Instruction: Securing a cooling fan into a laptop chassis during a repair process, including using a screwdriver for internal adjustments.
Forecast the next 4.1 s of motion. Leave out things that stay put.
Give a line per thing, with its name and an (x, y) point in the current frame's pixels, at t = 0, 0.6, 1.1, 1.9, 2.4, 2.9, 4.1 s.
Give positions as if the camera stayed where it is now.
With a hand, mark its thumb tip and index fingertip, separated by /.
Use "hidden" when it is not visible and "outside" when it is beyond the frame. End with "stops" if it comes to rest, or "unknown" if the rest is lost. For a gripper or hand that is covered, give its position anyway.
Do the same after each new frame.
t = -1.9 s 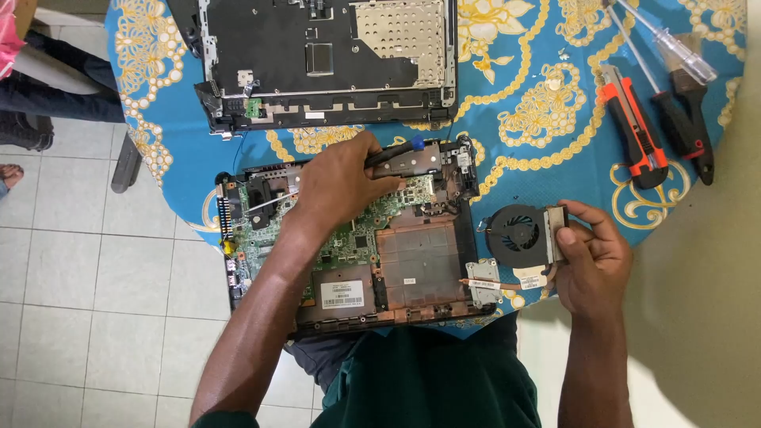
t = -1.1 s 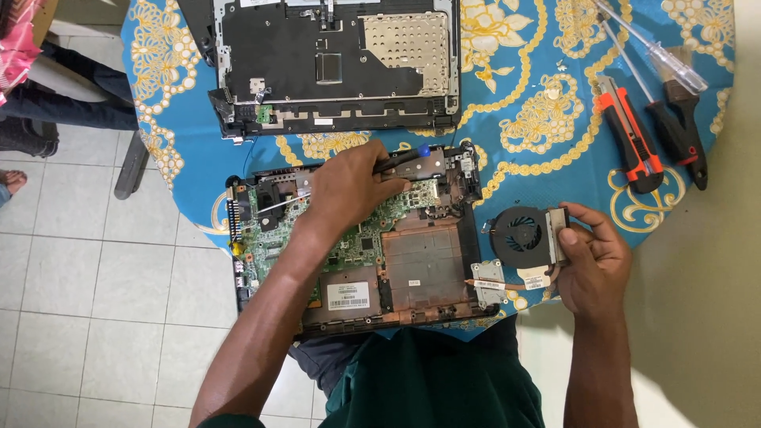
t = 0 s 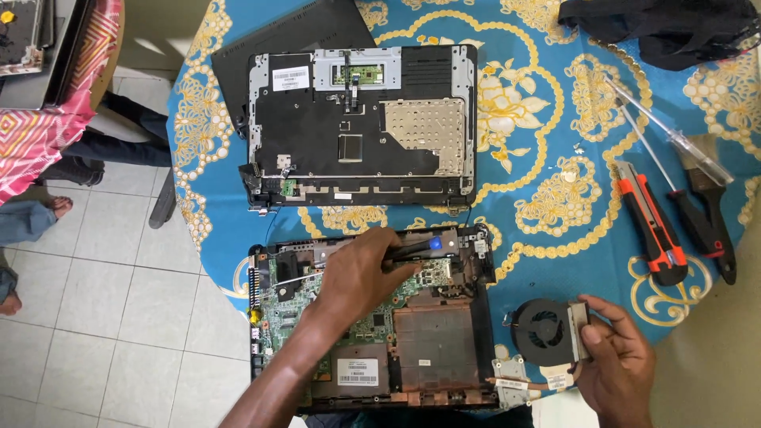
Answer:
black cooling fan with copper heat pipe: (545, 335) (546, 334) (546, 325) (546, 324) hidden hidden (525, 319)
black screwdriver with blue cap: (375, 260) (378, 258) (382, 260) (384, 249) (402, 252) (338, 326) (221, 426)
left hand: (416, 267)/(397, 255) (418, 266)/(397, 254) (421, 263)/(402, 259) (428, 264)/(407, 252) (431, 277)/(402, 257) (367, 332)/(359, 326) (219, 417)/(228, 396)

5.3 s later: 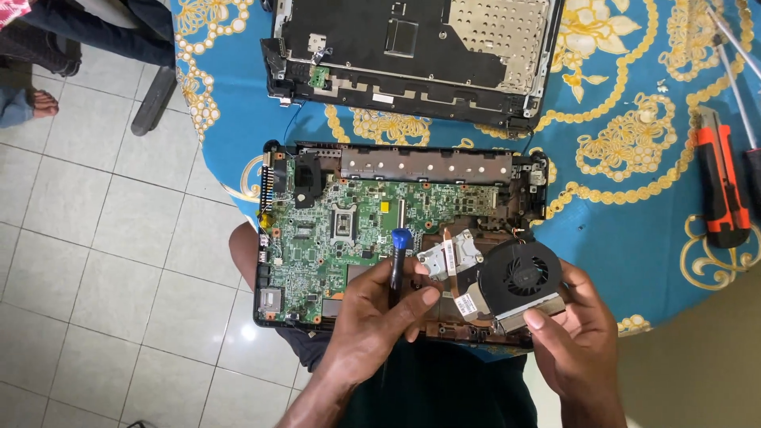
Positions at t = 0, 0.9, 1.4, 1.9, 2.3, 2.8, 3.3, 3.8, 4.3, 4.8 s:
black cooling fan with copper heat pipe: (518, 282) (515, 288) (557, 289) (552, 307) (576, 303) (668, 279) (646, 255) (632, 248) (623, 242) (625, 247)
black screwdriver with blue cap: (395, 285) (381, 287) (402, 271) (443, 290) (462, 289) (334, 310) (229, 329) (213, 323) (198, 316) (210, 311)
left hand: (430, 294)/(428, 279) (411, 283)/(415, 277) (437, 281)/(442, 244) (484, 303)/(480, 300) (522, 318)/(523, 296) (390, 299)/(409, 255) (255, 299)/(271, 271) (244, 284)/(246, 262) (234, 277)/(229, 265) (243, 274)/(236, 262)
right hand: (527, 314)/(540, 260) (528, 320)/(545, 265) (569, 323)/(593, 267) (582, 332)/(603, 278) (615, 329)/(644, 269) (727, 304)/(754, 245) (690, 277)/(701, 246) (682, 259)/(696, 234) (671, 251)/(686, 226) (670, 260)/(691, 240)

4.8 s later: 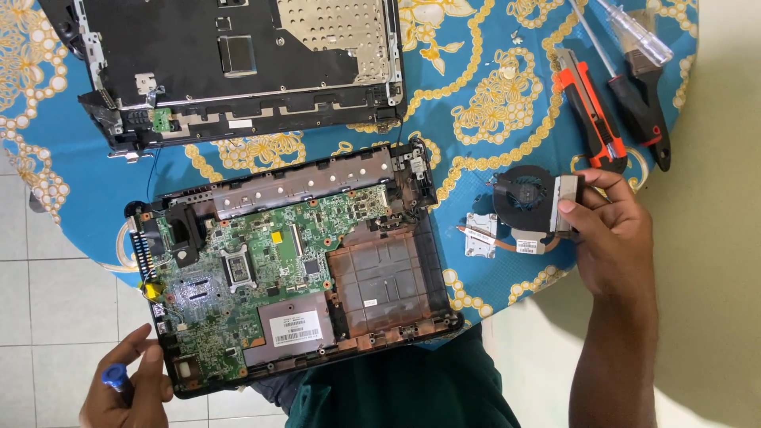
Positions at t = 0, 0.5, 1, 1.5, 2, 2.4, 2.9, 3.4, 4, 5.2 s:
black cooling fan with copper heat pipe: (527, 201) (531, 203) (529, 205) (529, 207) (531, 206) (533, 205) (544, 209) (480, 302) (429, 326) (473, 336)
black screwdriver with blue cap: (126, 397) (129, 395) (121, 398) (253, 374) (336, 392) (380, 380) (355, 398) (347, 404) (329, 385) (385, 395)
left hand: (154, 346)/(147, 333) (158, 344)/(151, 331) (148, 349)/(141, 329) (291, 347)/(273, 297) (363, 401)/(368, 364) (410, 389)/(417, 358) (395, 400)/(403, 365) (383, 386)/(390, 333) (371, 362)/(377, 323) (433, 375)/(430, 363)
right hand: (565, 204)/(580, 178) (568, 198)/(575, 178) (566, 197)/(574, 178) (554, 198)/(573, 181) (555, 199)/(578, 182) (556, 198)/(576, 177) (572, 202)/(591, 181) (499, 275)/(502, 233) (443, 298)/(437, 262) (486, 303)/(477, 271)

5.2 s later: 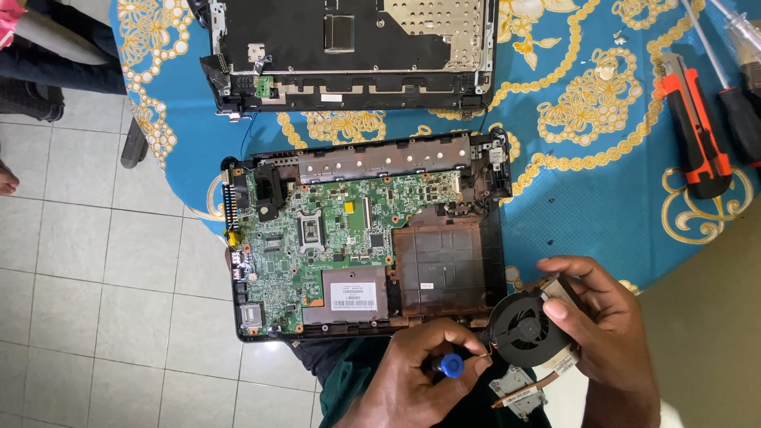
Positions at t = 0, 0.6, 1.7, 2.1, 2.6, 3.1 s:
black cooling fan with copper heat pipe: (529, 333) (566, 304) (540, 296) (522, 315) (522, 321) (518, 322)
black screwdriver with blue cap: (433, 371) (410, 381) (412, 392) (402, 381) (401, 371) (416, 374)
left hand: (485, 360)/(482, 349) (457, 395)/(467, 351) (453, 399)/(469, 351) (443, 375)/(446, 307) (444, 364)/(447, 340) (452, 373)/(457, 341)
right hand: (548, 301)/(540, 269) (596, 280)/(595, 245) (569, 280)/(569, 246) (546, 290)/(544, 259) (541, 296)/(539, 261) (531, 294)/(532, 258)

